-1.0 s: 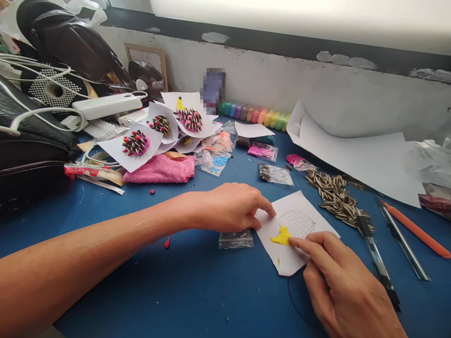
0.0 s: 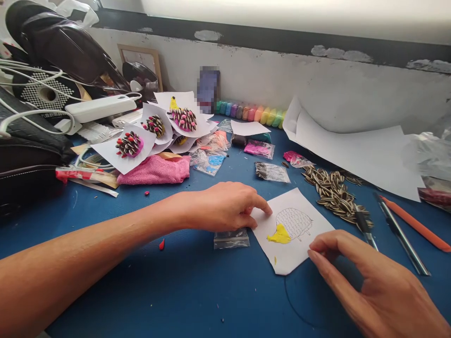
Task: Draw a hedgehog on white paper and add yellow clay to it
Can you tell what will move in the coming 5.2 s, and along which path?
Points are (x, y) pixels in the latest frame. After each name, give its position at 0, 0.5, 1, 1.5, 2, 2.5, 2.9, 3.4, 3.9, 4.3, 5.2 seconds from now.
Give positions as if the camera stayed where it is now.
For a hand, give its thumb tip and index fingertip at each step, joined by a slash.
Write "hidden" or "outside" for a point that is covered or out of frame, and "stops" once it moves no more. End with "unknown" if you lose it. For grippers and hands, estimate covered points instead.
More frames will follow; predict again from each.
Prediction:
right hand: (314, 251)/(313, 253) (313, 255)/(301, 239) (315, 259)/(290, 237) (325, 259)/(302, 241) (311, 269)/(288, 239) (298, 271)/(274, 241) (295, 269)/(272, 247) (296, 261)/(273, 238) (290, 263)/(268, 240) (300, 265)/(276, 247) (291, 263)/(270, 241)

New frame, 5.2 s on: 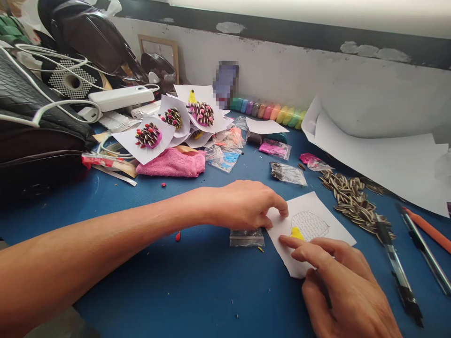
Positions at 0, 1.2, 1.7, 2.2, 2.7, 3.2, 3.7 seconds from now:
white paper with hedgehog drawing: (308, 232) (308, 232) (308, 232) (308, 232) (308, 232) (310, 237) (319, 240)
flattened piece of yellow clay: (297, 235) (296, 236) (296, 234) (296, 235) (297, 239) (301, 242) (304, 247)
left hand: (269, 224)/(285, 220) (269, 223)/(284, 220) (268, 224)/(284, 221) (270, 224)/(285, 221) (271, 220)/(274, 209) (267, 214)/(266, 213) (271, 218)/(270, 218)
right hand: (309, 268)/(288, 244) (310, 272)/(291, 250) (305, 266)/(287, 241) (314, 273)/(292, 247) (336, 266)/(316, 243) (365, 255)/(345, 232) (372, 249)/(356, 224)

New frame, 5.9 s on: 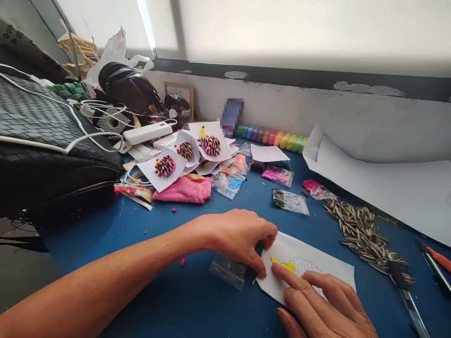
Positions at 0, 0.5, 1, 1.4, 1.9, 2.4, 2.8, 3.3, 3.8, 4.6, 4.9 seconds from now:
white paper with hedgehog drawing: (304, 273) (305, 274) (305, 274) (304, 274) (304, 275) (304, 274) (304, 276) (303, 277) (303, 281) stops
flattened piece of yellow clay: hidden hidden (287, 266) (285, 266) (287, 268) (283, 270) (289, 266) (281, 274) stops

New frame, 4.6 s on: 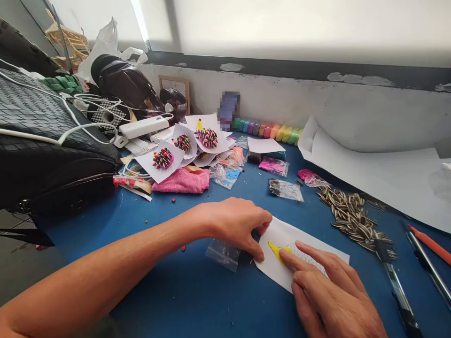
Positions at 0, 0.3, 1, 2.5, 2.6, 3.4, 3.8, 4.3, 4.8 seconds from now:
left hand: (262, 262)/(260, 235) (262, 261)/(267, 236) (262, 260)/(265, 237) (263, 262)/(277, 231) stops
right hand: (295, 284)/(283, 268) (298, 284)/(287, 267) (295, 281)/(285, 271) (297, 284)/(288, 273) (295, 283)/(282, 265) (298, 276)/(284, 257) (298, 281)/(285, 268) (308, 286)/(295, 283) (315, 291)/(300, 293)

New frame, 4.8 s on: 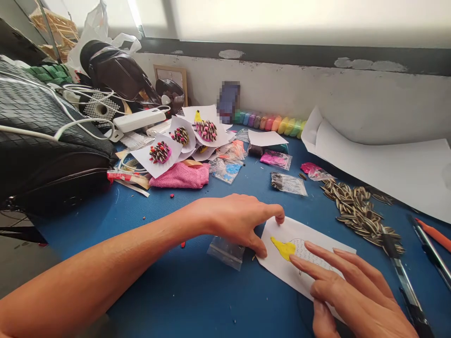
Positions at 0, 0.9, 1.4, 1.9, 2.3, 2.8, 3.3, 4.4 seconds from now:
right hand: (322, 289)/(306, 292) (302, 284)/(286, 268) (302, 284)/(285, 271) (318, 285)/(304, 281) (326, 290)/(310, 285) (312, 286)/(291, 263) (322, 283)/(304, 267) (300, 284)/(292, 246)

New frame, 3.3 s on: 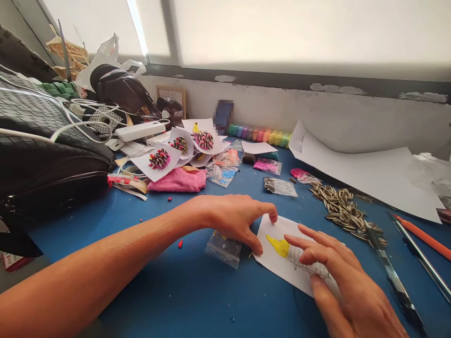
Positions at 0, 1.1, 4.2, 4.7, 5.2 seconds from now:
white paper with hedgehog drawing: (297, 253) (298, 251) (310, 267) stops
small clear zip bag of yellow clay: (223, 248) (223, 248) (303, 244) stops
left hand: (262, 257)/(276, 225) (267, 258)/(277, 225) (300, 246)/(308, 240) (318, 260)/(308, 251) (310, 250)/(300, 253)
right hand: (315, 271)/(297, 257) (296, 277)/(286, 240) unknown

